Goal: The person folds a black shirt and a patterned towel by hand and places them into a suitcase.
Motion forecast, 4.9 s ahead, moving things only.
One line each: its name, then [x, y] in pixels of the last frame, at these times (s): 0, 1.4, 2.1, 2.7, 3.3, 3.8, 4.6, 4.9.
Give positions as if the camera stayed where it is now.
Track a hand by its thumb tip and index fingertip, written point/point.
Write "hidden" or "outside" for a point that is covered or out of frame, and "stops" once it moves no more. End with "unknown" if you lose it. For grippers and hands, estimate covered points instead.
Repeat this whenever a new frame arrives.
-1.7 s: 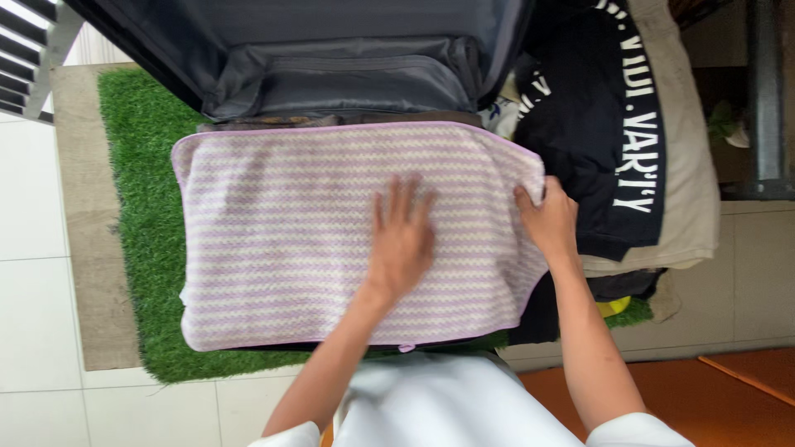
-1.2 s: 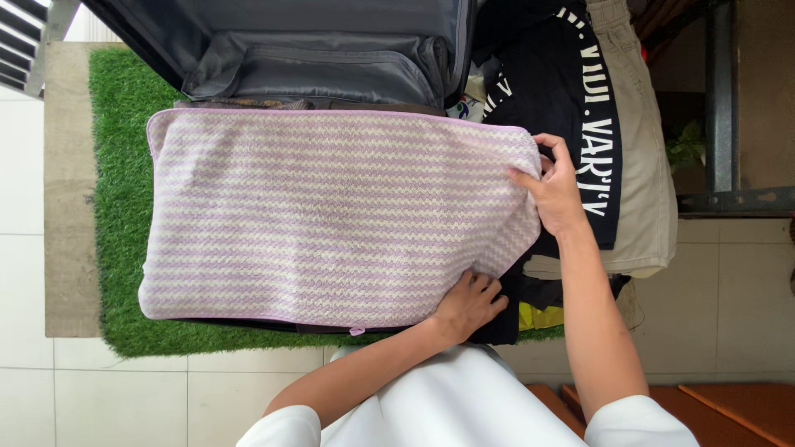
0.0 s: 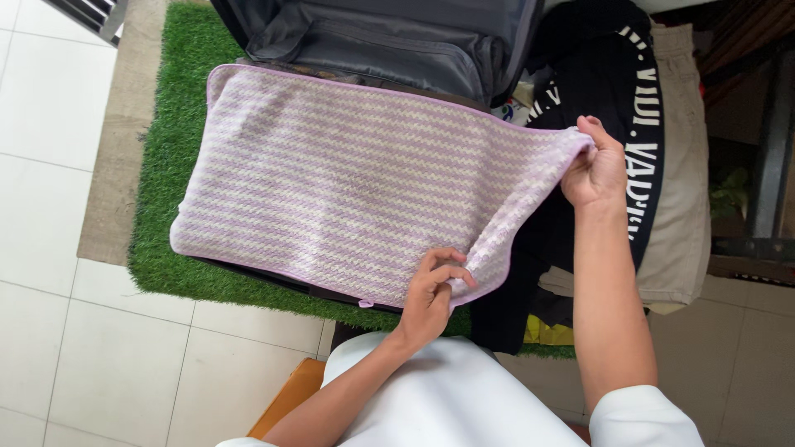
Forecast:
purple and white zigzag towel: [363, 189] [289, 186] [317, 191] [298, 189] [305, 189] [312, 184] stops
left hand: [443, 286]/[468, 286] [315, 279]/[323, 248] [299, 279]/[314, 266] [300, 295]/[319, 280] [278, 259]/[299, 257] [263, 252]/[277, 242] [269, 261]/[280, 263] [268, 264]/[264, 276]
right hand: [583, 117]/[593, 116] [292, 199]/[306, 144] [386, 122]/[394, 93] [311, 101]/[316, 78] [384, 243]/[408, 222] [405, 272]/[426, 263] [317, 98]/[316, 94] [315, 98]/[312, 95]

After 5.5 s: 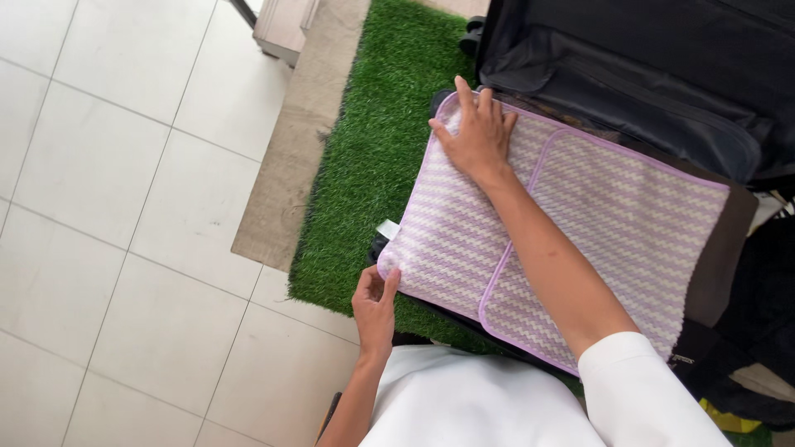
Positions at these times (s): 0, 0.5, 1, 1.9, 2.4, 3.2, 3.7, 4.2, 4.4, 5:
purple and white zigzag towel: [547, 230] [559, 233] [602, 248] [633, 264] [638, 263] [632, 266] [648, 264] [666, 214] [666, 207] [657, 192]
left hand: [396, 271]/[393, 268] [442, 299]/[434, 297] [502, 340]/[507, 331] [587, 388]/[600, 369] [511, 316]/[499, 300] [479, 322]/[506, 306] [521, 314]/[541, 300] [595, 174]/[584, 166] [603, 169]/[588, 169] [590, 132]/[552, 147]
right hand: [438, 125]/[458, 89] [433, 113]/[461, 98] [505, 101]/[517, 84] [653, 244]/[717, 213] [616, 340]/[660, 306] [641, 374]/[617, 356] [644, 364]/[643, 351] [730, 224]/[702, 228] [696, 215]/[700, 213] [714, 192]/[714, 203]

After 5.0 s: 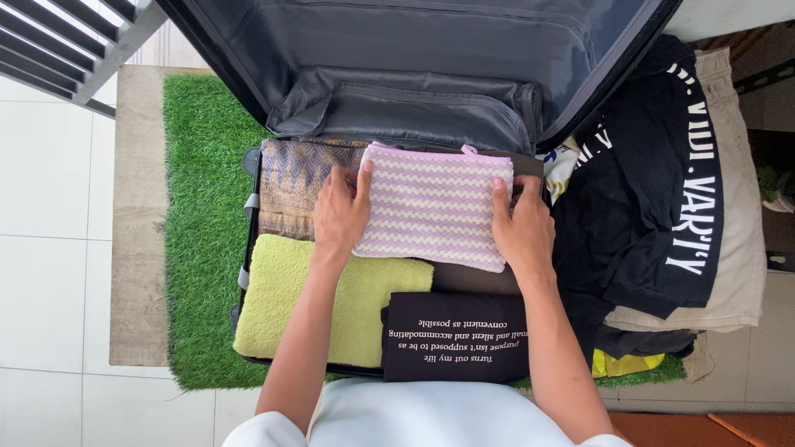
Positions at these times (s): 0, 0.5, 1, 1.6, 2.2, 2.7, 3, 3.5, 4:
purple and white zigzag towel: [434, 206] [374, 190] [342, 196] [341, 199] [343, 201] [342, 197] [336, 191] stops
left hand: [367, 164]/[355, 182] [297, 159]/[310, 167] [274, 158]/[276, 164] [324, 185]/[306, 151] [312, 181]/[301, 148] [292, 184]/[283, 152] [340, 240]/[338, 205] [269, 259]/[261, 230] [360, 350]/[366, 332]
right hand: [497, 183]/[514, 187] [435, 173]/[452, 163] [392, 179]/[411, 169] [341, 217]/[369, 163] [346, 216]/[385, 161] [376, 210]/[397, 171] [345, 255]/[347, 213] [377, 284]/[386, 249] [437, 371]/[446, 339]

